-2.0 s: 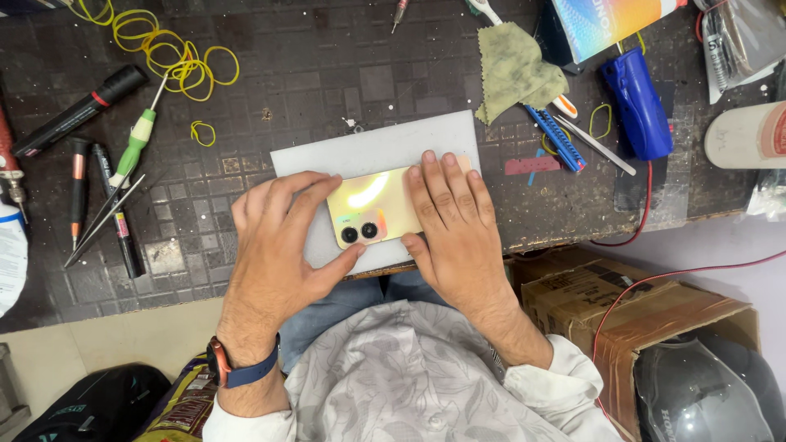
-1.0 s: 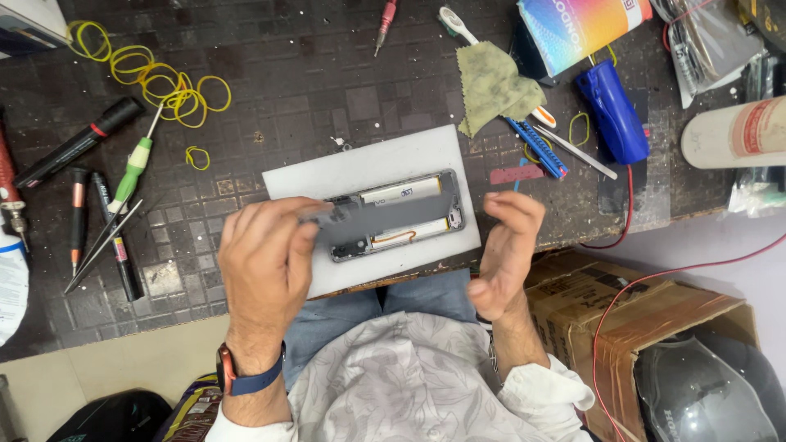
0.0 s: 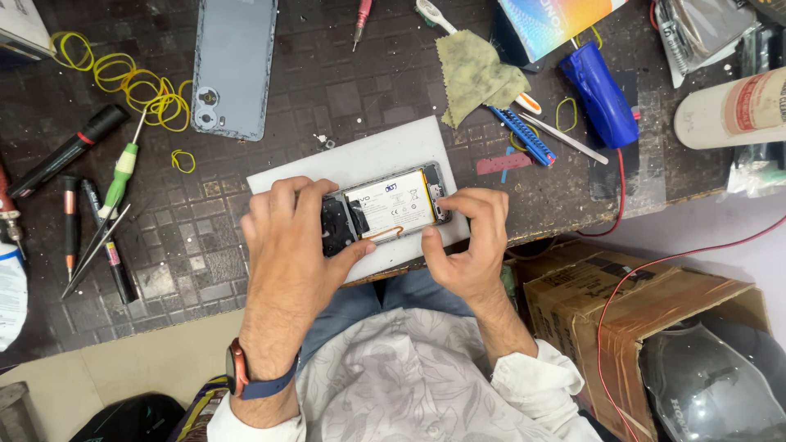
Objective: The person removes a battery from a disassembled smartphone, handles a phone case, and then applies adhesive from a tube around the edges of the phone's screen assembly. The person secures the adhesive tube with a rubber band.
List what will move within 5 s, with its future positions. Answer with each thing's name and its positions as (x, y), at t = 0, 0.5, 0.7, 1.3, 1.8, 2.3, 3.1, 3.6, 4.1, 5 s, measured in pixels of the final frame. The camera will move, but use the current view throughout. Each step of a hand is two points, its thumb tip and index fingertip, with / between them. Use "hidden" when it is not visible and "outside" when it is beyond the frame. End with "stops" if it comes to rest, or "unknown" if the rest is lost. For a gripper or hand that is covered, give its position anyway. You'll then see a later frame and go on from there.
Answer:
smartphone body with black screen: (378, 210) (395, 223) (397, 229) (416, 250) (431, 322) (405, 231) (385, 214) stops
left hand: (369, 251)/(329, 187) (367, 250)/(345, 207) (368, 253)/(352, 205) (400, 307)/(349, 214) (448, 360)/(416, 238) (397, 279)/(398, 180) (377, 266)/(346, 184) (382, 264)/(346, 185) (371, 311)/(332, 188) (319, 276)/(330, 197)
right hand: (431, 226)/(447, 201) (427, 226)/(457, 173) (429, 227)/(448, 190) (470, 239)/(486, 220) (428, 269)/(399, 276) (394, 289)/(360, 313) (404, 262)/(438, 201) (428, 239)/(413, 209) (402, 277)/(398, 214) (431, 323)/(373, 285)

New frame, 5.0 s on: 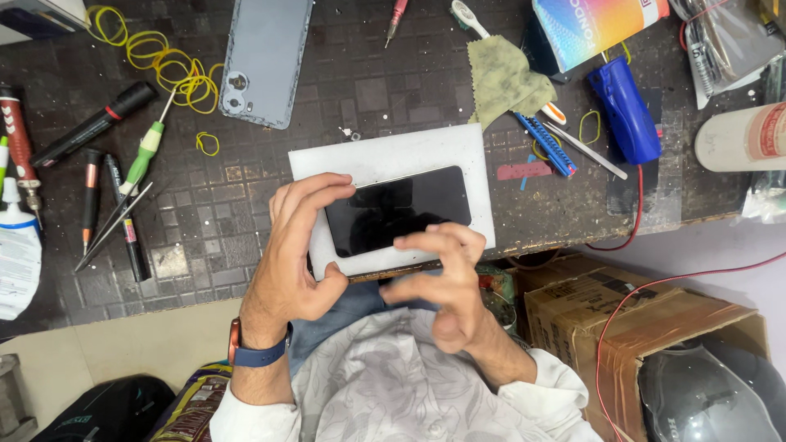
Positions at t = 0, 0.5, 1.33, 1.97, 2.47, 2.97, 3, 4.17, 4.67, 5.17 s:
smartphone body with black screen: (398, 211) (398, 211) (398, 211) (398, 211) (398, 211) (398, 211) (398, 211) (398, 207) (341, 200) (332, 201)
white foam pad: (394, 200) (394, 200) (394, 200) (394, 200) (394, 200) (394, 200) (394, 200) (390, 199) (330, 188) (329, 192)
white and blue adhesive tube: (17, 260) (17, 260) (17, 260) (17, 260) (22, 230) (34, 267) (45, 263) (535, 227) (512, 195) (471, 195)
left hand: (330, 269)/(347, 191) (316, 276)/(333, 186) (313, 271)/(312, 181) (129, 248)/(91, 230) (40, 234)/(32, 261) (13, 309)/(29, 305) (13, 309)/(29, 305) (447, 263)/(414, 187) (382, 256)/(362, 181) (381, 249)/(371, 181)
right hand: (441, 324)/(382, 282) (356, 291)/(376, 213) (358, 316)/(339, 271) (453, 280)/(420, 254) (451, 283)/(428, 256) (442, 277)/(431, 256) (440, 275)/(432, 255) (529, 244)/(539, 234) (503, 230)/(521, 192) (472, 229)/(492, 187)

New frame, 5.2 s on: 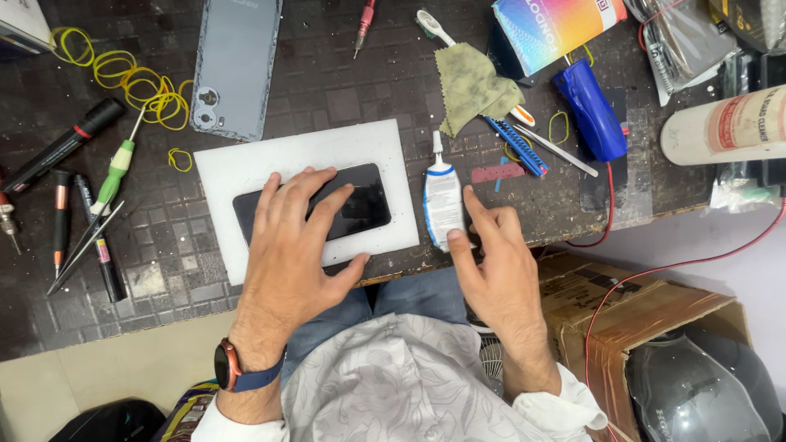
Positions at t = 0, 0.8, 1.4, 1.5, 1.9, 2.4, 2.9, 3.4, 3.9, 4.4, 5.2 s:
blue utility knife: (516, 145) (507, 154) (539, 167) (581, 161) (604, 163) (519, 189) (455, 225) (453, 225) (449, 218) (444, 176) (446, 213)
green cleaning cloth: (474, 87) (474, 87) (484, 120) (494, 125) stops
left hand: (364, 257)/(350, 189) (430, 263)/(440, 237) (432, 268)/(441, 253) (433, 260)/(439, 247) (433, 255)/(440, 240) (422, 255)/(438, 239) (419, 254)/(437, 229) (435, 270)/(430, 234) (437, 269)/(430, 232) (431, 269)/(426, 229) (448, 266)/(435, 227)
right hand: (453, 233)/(471, 190) (516, 174)/(532, 160) (553, 192)/(552, 168) (582, 177)/(586, 166) (607, 192)/(606, 174) (521, 203)/(507, 189) (449, 230)/(448, 208) (443, 232)/(437, 216) (441, 220)/(439, 213) (426, 176)/(433, 177) (441, 218)/(435, 210)

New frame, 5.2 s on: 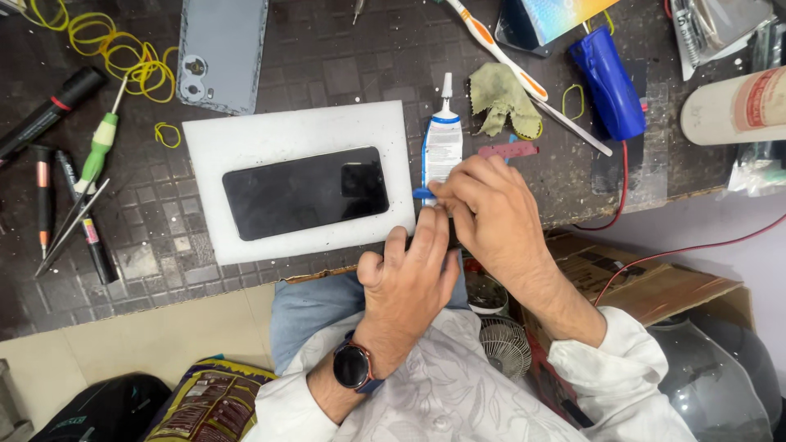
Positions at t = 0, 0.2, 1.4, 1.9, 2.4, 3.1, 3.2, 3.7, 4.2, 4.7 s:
white and blue adhesive tube: (441, 152) (441, 152) (441, 152) (429, 156) (430, 159) (471, 169) stops
blue utility knife: (450, 194) (444, 173) (476, 205) (462, 158) (463, 177) (484, 214) (483, 213) (480, 226) (476, 232) (474, 233)
left hand: (451, 248)/(438, 208) (457, 249)/(437, 212) (455, 247)/(442, 207) (458, 245)/(450, 210) (455, 248)/(451, 208) (447, 272)/(453, 219) (450, 276)/(449, 221) (434, 275)/(447, 229) (422, 275)/(446, 231) (423, 264)/(448, 232)
right hand: (444, 199)/(438, 191) (438, 177)/(434, 173) (471, 202)/(470, 194) (453, 150)/(464, 158) (457, 172)/(464, 175) (478, 213)/(478, 198) (476, 214)/(476, 199) (475, 227)/(473, 214) (476, 238)/(474, 232) (471, 238)/(465, 222)

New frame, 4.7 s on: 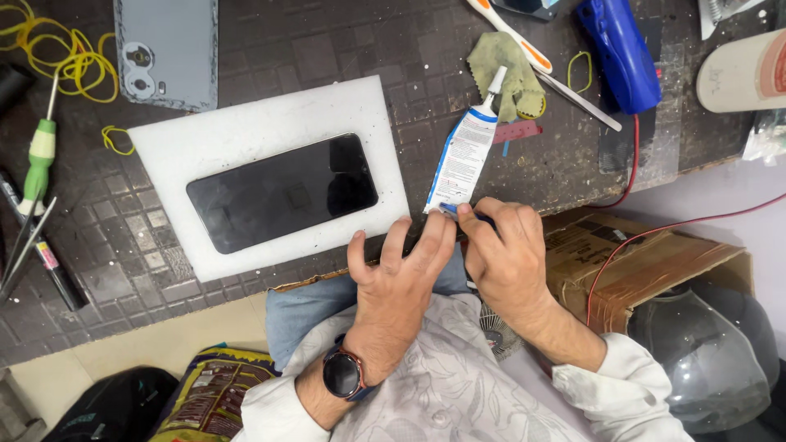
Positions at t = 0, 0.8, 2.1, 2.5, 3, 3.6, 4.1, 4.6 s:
white and blue adhesive tube: (463, 153) (463, 153) (458, 142) (458, 140) (451, 137) stops
blue utility knife: (473, 219) (488, 210) (453, 192) (451, 177) (455, 137) (477, 197) (467, 145) (454, 165)
left hand: (420, 252)/(444, 219) (407, 257)/(447, 209) (421, 245)/(448, 208) (430, 229)/(450, 198) (426, 222)/(451, 195) (436, 219)/(453, 193) (429, 235)/(455, 198) (419, 241)/(447, 204)
right hand: (469, 223)/(462, 208) (481, 207)/(481, 194) (451, 198)/(443, 186) (448, 180)/(444, 174) (451, 135)/(442, 128) (473, 196)/(467, 181) (462, 146)/(458, 141) (449, 170)/(439, 159)

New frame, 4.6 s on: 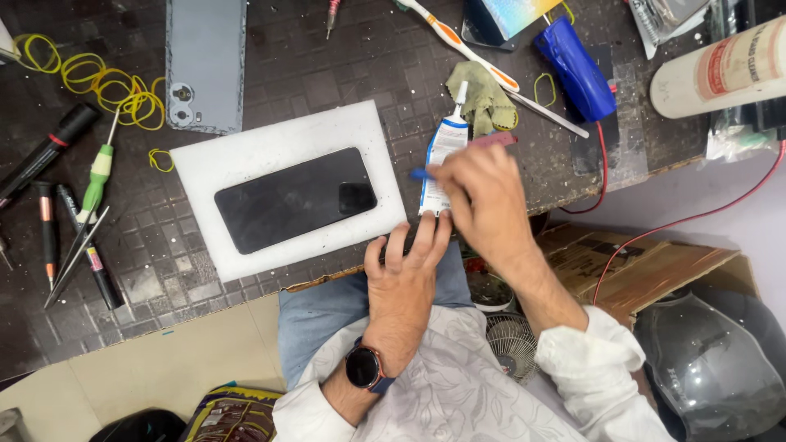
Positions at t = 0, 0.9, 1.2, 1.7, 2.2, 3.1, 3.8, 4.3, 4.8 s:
blue utility knife: (447, 178) (436, 156) (439, 156) (475, 206) (471, 169) (469, 160) stops
left hand: (421, 254)/(444, 217) (429, 259)/(450, 221) (430, 256)/(449, 216) (432, 252)/(450, 215) (444, 250)/(460, 214) (538, 352)/(550, 321) (556, 368)/(567, 319) (558, 369)/(568, 312) (537, 354)/(545, 291)
right hand: (443, 183)/(433, 174) (429, 153)/(433, 159) (440, 154)/(437, 147) (470, 208)/(467, 197) (464, 165)/(470, 169) (460, 156)/(461, 158) stops

